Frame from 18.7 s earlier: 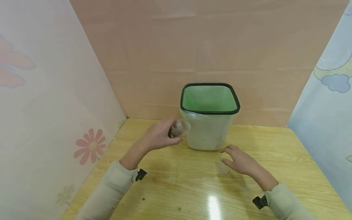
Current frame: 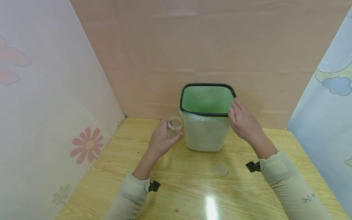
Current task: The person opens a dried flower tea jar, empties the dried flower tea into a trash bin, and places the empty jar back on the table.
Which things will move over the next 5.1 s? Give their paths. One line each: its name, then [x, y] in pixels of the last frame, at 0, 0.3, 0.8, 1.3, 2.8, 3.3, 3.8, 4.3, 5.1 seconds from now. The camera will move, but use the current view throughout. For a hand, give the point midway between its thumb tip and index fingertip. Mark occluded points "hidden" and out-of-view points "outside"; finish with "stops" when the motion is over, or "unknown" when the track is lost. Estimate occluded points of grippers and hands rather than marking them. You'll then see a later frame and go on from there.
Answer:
clear open plastic jar: [174, 128] [176, 131] [179, 135] [183, 139] [194, 150] [198, 154] [201, 156] [202, 156] [203, 157]
left hand: [179, 129] [181, 132] [186, 135] [189, 140] [201, 152] [205, 156] [207, 157] [209, 157] [211, 154]

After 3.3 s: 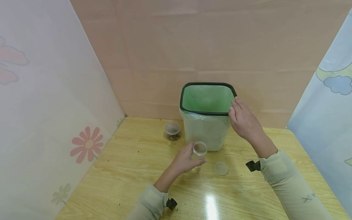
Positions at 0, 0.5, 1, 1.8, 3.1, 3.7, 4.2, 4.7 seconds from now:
left hand: [205, 155] [208, 157] [209, 156] [211, 154] [212, 156] [209, 157] [201, 156] [191, 152]

